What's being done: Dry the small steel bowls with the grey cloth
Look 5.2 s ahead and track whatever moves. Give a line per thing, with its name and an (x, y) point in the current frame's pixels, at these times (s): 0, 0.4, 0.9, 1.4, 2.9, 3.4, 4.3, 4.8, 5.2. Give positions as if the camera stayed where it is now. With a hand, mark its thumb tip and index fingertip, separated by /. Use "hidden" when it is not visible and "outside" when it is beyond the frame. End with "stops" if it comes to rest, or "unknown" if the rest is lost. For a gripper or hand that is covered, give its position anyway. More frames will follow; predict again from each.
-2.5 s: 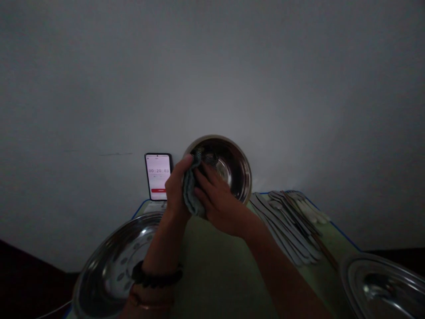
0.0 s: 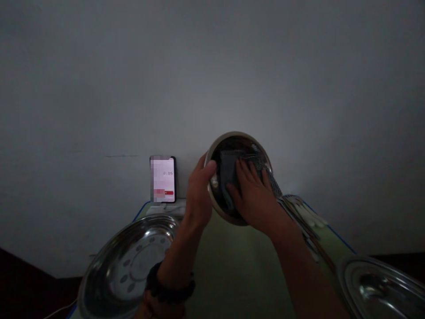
small steel bowl: (238, 177) (238, 181) (210, 162) (193, 155) (231, 156) (218, 188) (223, 211) (224, 170) (230, 198)
grey cloth: (238, 172) (220, 175) (228, 183) (221, 175) (251, 171) (245, 177) (238, 176) (251, 176) (252, 176)
left hand: (213, 161)/(223, 158) (207, 162)/(217, 170) (195, 158)/(200, 149) (180, 168)/(171, 149) (224, 167)/(189, 131) (202, 187)/(204, 146) (211, 192)/(221, 159) (220, 186)/(201, 135) unknown
right hand: (228, 183)/(234, 162) (209, 197)/(198, 176) (220, 194)/(214, 188) (228, 179)/(219, 178) (253, 160)/(248, 164) (245, 169)/(244, 169) (243, 177)/(243, 176) (252, 168)/(258, 167) (252, 174)/(256, 173)

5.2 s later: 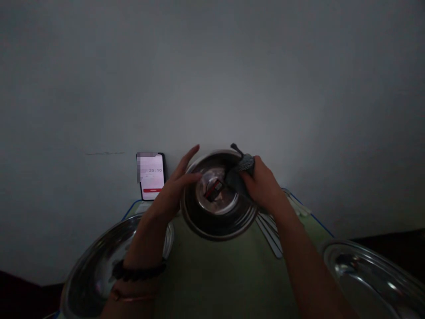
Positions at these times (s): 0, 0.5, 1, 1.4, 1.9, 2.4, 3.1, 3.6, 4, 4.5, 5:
small steel bowl: (219, 194) (218, 197) (216, 163) (218, 193) (218, 160) (222, 215) (213, 192) (211, 220) (209, 172) (211, 199) (210, 169)
grey cloth: (240, 172) (236, 172) (246, 171) (242, 169) (250, 170) (237, 177) (242, 176) (228, 181) (242, 178) (238, 181) (240, 178)
right hand: (240, 169)/(244, 169) (239, 170)/(240, 168) (250, 157)/(256, 160) (242, 165)/(249, 164) (252, 154)/(261, 155) (237, 174)/(243, 167) (239, 168)/(249, 165) (229, 181)/(231, 174) (241, 160)/(251, 160) (234, 172)/(242, 168) (241, 160)/(251, 160)

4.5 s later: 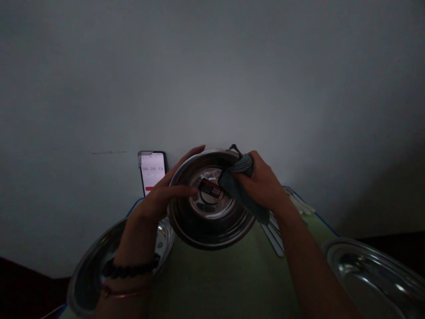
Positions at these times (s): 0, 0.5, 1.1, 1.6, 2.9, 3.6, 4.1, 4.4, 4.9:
small steel bowl: (212, 198) (211, 167) (215, 188) (215, 187) (217, 176) (216, 177) (216, 176) (216, 176) (229, 179)
grey cloth: (240, 179) (241, 176) (239, 164) (247, 158) (212, 177) (210, 178) (210, 177) (210, 176) (230, 167)
left hand: (199, 191)/(204, 147) (201, 174)/(180, 125) (200, 171)/(198, 141) (201, 166)/(205, 159) (198, 155)/(207, 150) (198, 155)/(207, 150) (198, 155)/(206, 149) (200, 154)/(207, 149) (207, 158)/(219, 147)
right hand: (235, 170)/(244, 167) (242, 158)/(253, 158) (238, 156)/(242, 153) (258, 148)/(254, 145) (209, 188)/(211, 174) (209, 191)/(212, 173) (210, 190)/(209, 173) (209, 191)/(208, 172) (208, 181)/(215, 159)

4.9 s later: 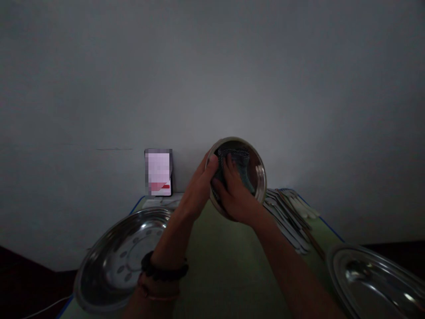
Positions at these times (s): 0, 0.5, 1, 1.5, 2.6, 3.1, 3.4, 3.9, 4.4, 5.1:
small steel bowl: (236, 178) (225, 173) (220, 166) (233, 178) (216, 168) (222, 186) (235, 159) (222, 182) (229, 167) (229, 194)
grey cloth: (236, 167) (217, 179) (236, 177) (237, 169) (236, 168) (243, 166) (251, 168) (248, 173) (254, 168) (249, 170)
left hand: (215, 156)/(226, 146) (207, 152)/(217, 145) (209, 155)/(207, 140) (215, 156)/(225, 146) (198, 149)/(205, 138) (207, 157)/(219, 151) (225, 175)/(205, 129) (211, 176)/(209, 139) (219, 172)/(198, 125) (214, 180)/(214, 141)
right hand: (213, 180)/(221, 158) (216, 187)/(207, 198) (221, 191)/(220, 180) (218, 179)/(217, 156) (231, 181)/(232, 158) (245, 167)/(248, 153) (254, 161)/(257, 165) (252, 160)/(253, 164) (260, 156)/(262, 162) (252, 158)/(254, 162)

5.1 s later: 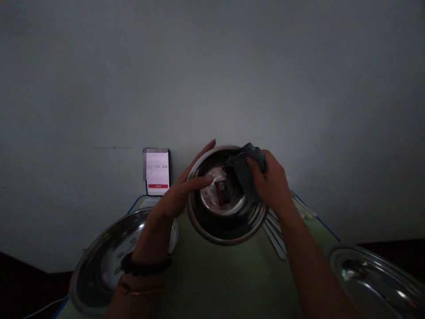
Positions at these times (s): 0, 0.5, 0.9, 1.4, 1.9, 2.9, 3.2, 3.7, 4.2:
small steel bowl: (227, 194) (229, 178) (228, 182) (229, 191) (227, 165) (227, 190) (228, 204) (223, 183) (220, 171)
grey cloth: (248, 170) (253, 170) (253, 169) (252, 174) (256, 167) (249, 174) (244, 175) (251, 175) (250, 171)
left hand: (212, 181)/(213, 141) (215, 188)/(210, 137) (215, 181)/(208, 137) (214, 192)/(217, 147) (215, 177)/(194, 130) (212, 183)/(212, 141) (212, 184)/(219, 149) (206, 174)/(203, 137) (205, 168)/(192, 128)
right hand: (251, 158)/(252, 162) (255, 158)/(259, 159) (254, 156)/(259, 160) (249, 162)/(253, 165) (259, 154)/(264, 160) (248, 159)/(254, 164) (242, 164)/(247, 166) (250, 159)/(257, 164) (253, 155)/(259, 159)

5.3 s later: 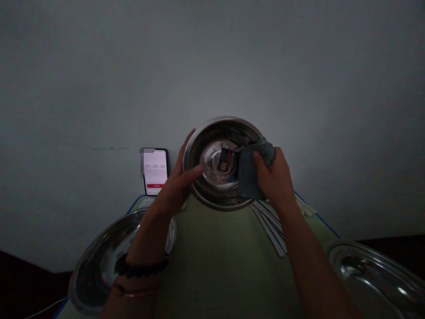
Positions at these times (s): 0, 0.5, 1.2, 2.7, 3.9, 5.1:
small steel bowl: (224, 163) (231, 201) (227, 167) (220, 175) (215, 169) (211, 171)
grey cloth: (253, 168) (254, 180) (253, 172) (243, 176) (229, 167) (225, 164)
left hand: (206, 165)/(197, 131) (217, 193)/(225, 165) (224, 180)/(197, 123) (173, 151)/(214, 143) (204, 165)/(204, 143) (178, 153)/(210, 157)
right hand: (253, 153)/(261, 159) (242, 167)/(250, 169) (256, 153)/(259, 159) (239, 160)/(248, 162) (220, 193)/(218, 177) (229, 186)/(230, 181)

